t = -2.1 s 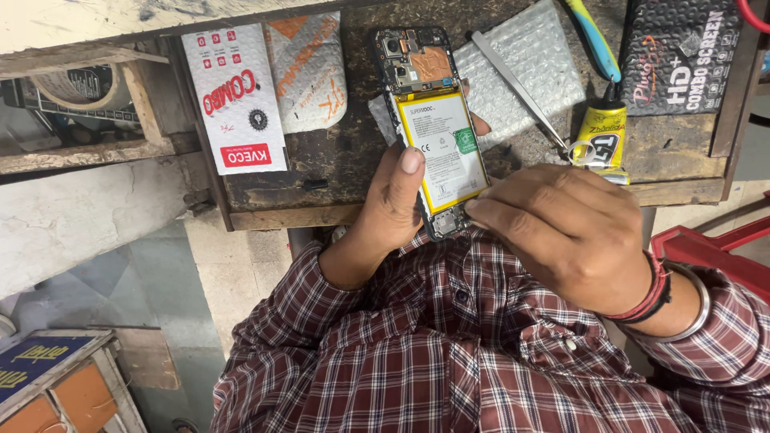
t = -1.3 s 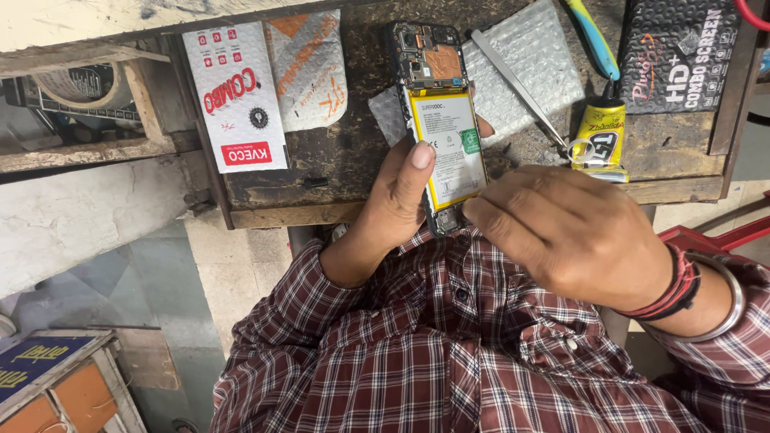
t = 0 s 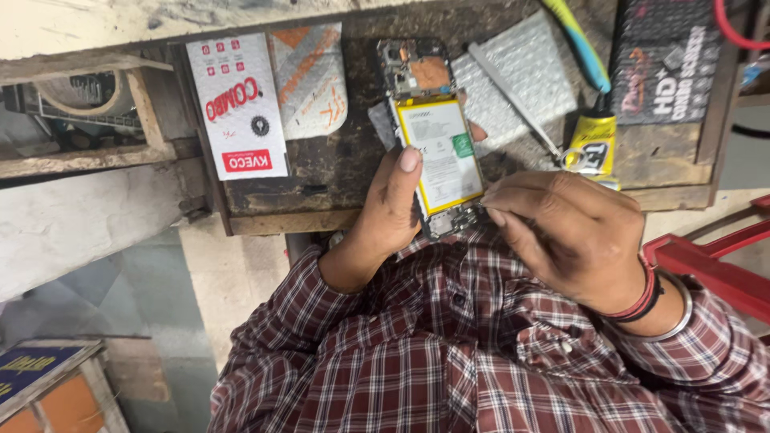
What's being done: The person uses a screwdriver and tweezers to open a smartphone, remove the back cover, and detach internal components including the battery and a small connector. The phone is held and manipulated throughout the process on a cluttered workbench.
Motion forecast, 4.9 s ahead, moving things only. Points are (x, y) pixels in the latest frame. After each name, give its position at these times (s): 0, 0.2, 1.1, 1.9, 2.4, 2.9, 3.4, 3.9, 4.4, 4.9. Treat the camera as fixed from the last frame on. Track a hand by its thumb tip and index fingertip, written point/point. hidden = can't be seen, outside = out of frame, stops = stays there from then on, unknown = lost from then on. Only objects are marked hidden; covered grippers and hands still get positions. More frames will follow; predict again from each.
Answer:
left hand: (407, 148)/(460, 123) (398, 148)/(453, 108) (407, 151)/(462, 107) (407, 144)/(467, 117) (402, 138)/(470, 104) (410, 143)/(465, 109) (407, 143)/(464, 119) (401, 142)/(463, 126) (398, 142)/(464, 115) (399, 143)/(462, 125)
right hand: (494, 206)/(499, 196) (551, 157)/(559, 153) unknown

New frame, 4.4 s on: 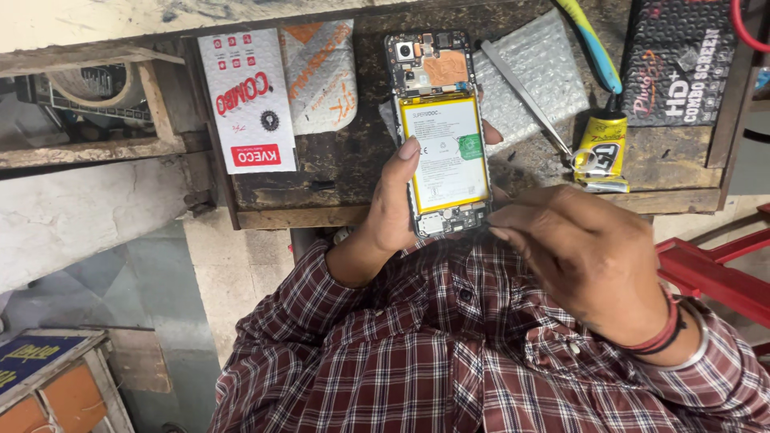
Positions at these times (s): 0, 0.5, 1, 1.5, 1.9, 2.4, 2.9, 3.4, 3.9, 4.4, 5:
small black circuit board: (466, 218) (464, 216) (464, 215) (465, 217) (466, 218) (467, 215) (469, 213) (476, 216) (472, 216) (475, 213) (520, 176)
left hand: (405, 141)/(471, 115) (406, 142)/(468, 125) (408, 139)/(469, 122) (414, 140)/(483, 135) (414, 141)/(477, 130) (410, 139)/(476, 123) (413, 139)/(474, 122) (416, 142)/(475, 126) (417, 144)/(478, 137) (419, 145)/(479, 133) (414, 140)/(475, 122)
right hand: (500, 232)/(501, 212) (494, 219)/(490, 198) (485, 232)/(485, 197) (487, 232)/(493, 197) (487, 227)/(497, 194) (488, 211)/(496, 192) (496, 209)/(506, 186) (481, 236)/(488, 192) (473, 232)/(477, 195) (488, 230)/(491, 194) (522, 184)/(523, 148)

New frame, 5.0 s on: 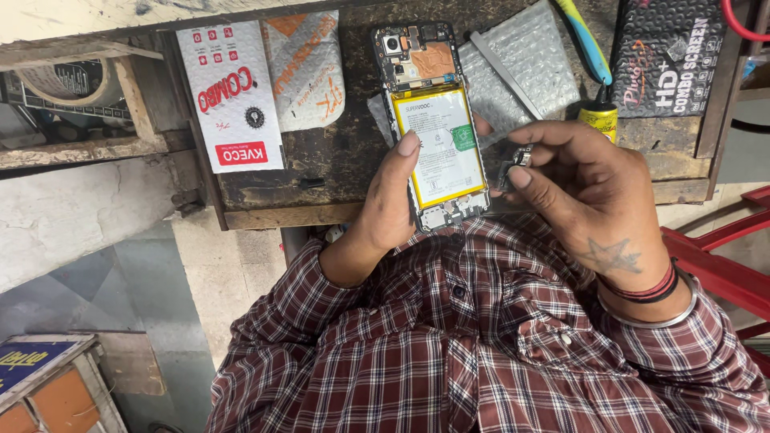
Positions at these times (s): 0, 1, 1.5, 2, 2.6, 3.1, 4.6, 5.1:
opened smartphone with yellow-edged battery: (432, 126) (430, 123) (427, 121) (425, 123) (402, 121) (399, 122) (398, 122) (388, 122)
metal tweezers: (516, 90) (516, 90) (516, 90) (516, 90) (510, 84) (620, 142) (559, 234) (544, 261)
small black circuit board: (515, 168) (497, 143) (468, 112) stops
small silver and black speaker module: (434, 218) (431, 213) (445, 211) (445, 213) (434, 209) (437, 206) (451, 203) (450, 200)
left hand: (406, 134)/(467, 113) (402, 122)/(468, 97) (409, 127)/(471, 106) (411, 132)/(469, 116) (385, 131)/(445, 108) (390, 131)/(441, 107) (409, 141)/(448, 116) (405, 144)/(440, 118)
right hand: (516, 176)/(517, 140) (509, 152)/(520, 106) (504, 210)/(509, 193) (493, 220)/(488, 195) (535, 115)/(535, 85) (565, 162)/(583, 135) (481, 228)/(493, 221) (472, 235)/(490, 227)

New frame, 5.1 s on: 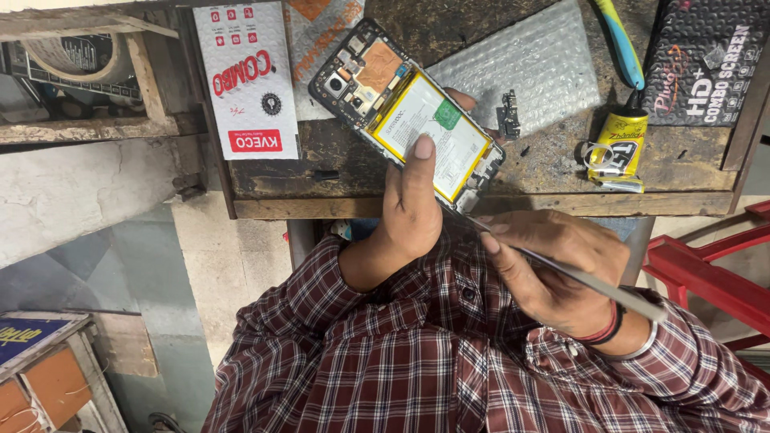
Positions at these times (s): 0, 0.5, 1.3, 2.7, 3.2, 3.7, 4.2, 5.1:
metal tweezers: (565, 269) (577, 258) (567, 138) (542, 144) stops
small silver and black speaker module: (467, 201) (465, 204) (465, 203) (477, 205) (477, 200) (475, 202) (549, 169) (570, 162)
left hand: (425, 141)/(461, 116) (419, 142)/(450, 101) (417, 138)/(453, 101) (433, 153)/(454, 108) (434, 153)/(454, 108) (429, 149)/(454, 103) (423, 143)/(458, 115) (420, 132)/(455, 101)
right hand: (488, 238)/(508, 230) (498, 236)/(514, 233) (546, 150)/(581, 156) (470, 229)/(506, 191) (473, 227)/(493, 182) (485, 215)/(492, 192) (578, 159)/(562, 159) (599, 153)/(581, 151)

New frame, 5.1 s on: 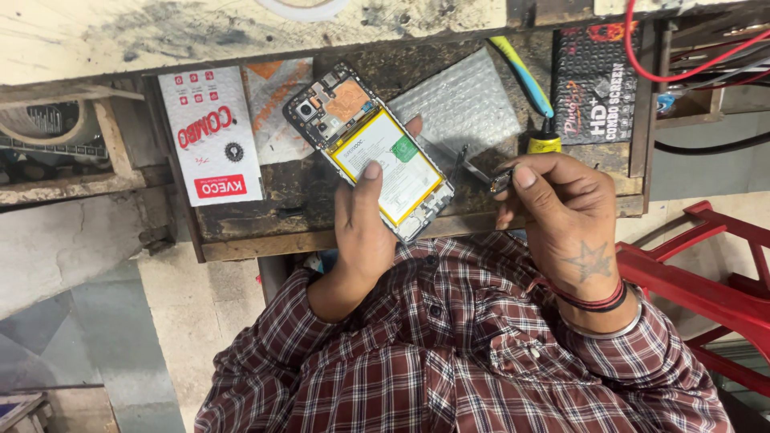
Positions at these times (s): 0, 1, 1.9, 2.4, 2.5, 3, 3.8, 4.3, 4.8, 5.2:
small silver and black speaker module: (502, 182) (495, 184) (465, 221) (467, 226) (466, 225) (459, 220) (459, 228) stops
left hand: (371, 167)/(400, 138) (369, 170)/(311, 108) (446, 212)/(466, 206) (451, 220)/(465, 211) (462, 225)/(466, 210) (455, 224)/(460, 205) (456, 233)/(457, 213) (460, 238)/(458, 220) stops
right hand: (524, 173)/(509, 172) (519, 182)/(507, 179) (489, 219)/(473, 222) (483, 234)/(488, 217) (481, 233)/(487, 218) (479, 232)/(483, 222) (477, 241)/(480, 229) stops

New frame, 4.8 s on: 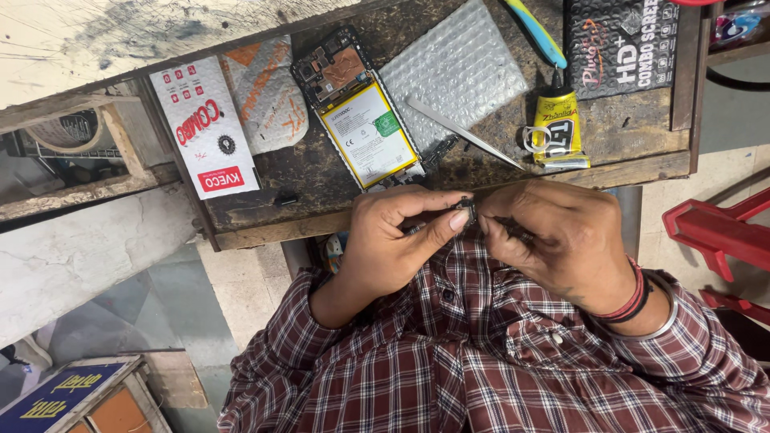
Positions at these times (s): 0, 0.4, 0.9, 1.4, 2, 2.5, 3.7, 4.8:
small silver and black speaker module: (464, 209) (462, 208) (463, 212) (463, 214) (466, 219) (467, 220) (476, 227) (450, 221)
left hand: (463, 216)/(463, 197) (458, 216)/(461, 196) (461, 218)/(461, 199) (460, 218)/(461, 199) (461, 223)/(464, 206) (463, 224)/(467, 206) (461, 230)/(475, 213) (437, 214)/(468, 205)
right hand: (483, 222)/(489, 208) (484, 223)/(484, 208) (487, 223)/(484, 211) (486, 224)/(485, 212) (482, 228)/(488, 217) (482, 227)/(491, 216) (490, 212)/(507, 205) (513, 240)/(518, 236)

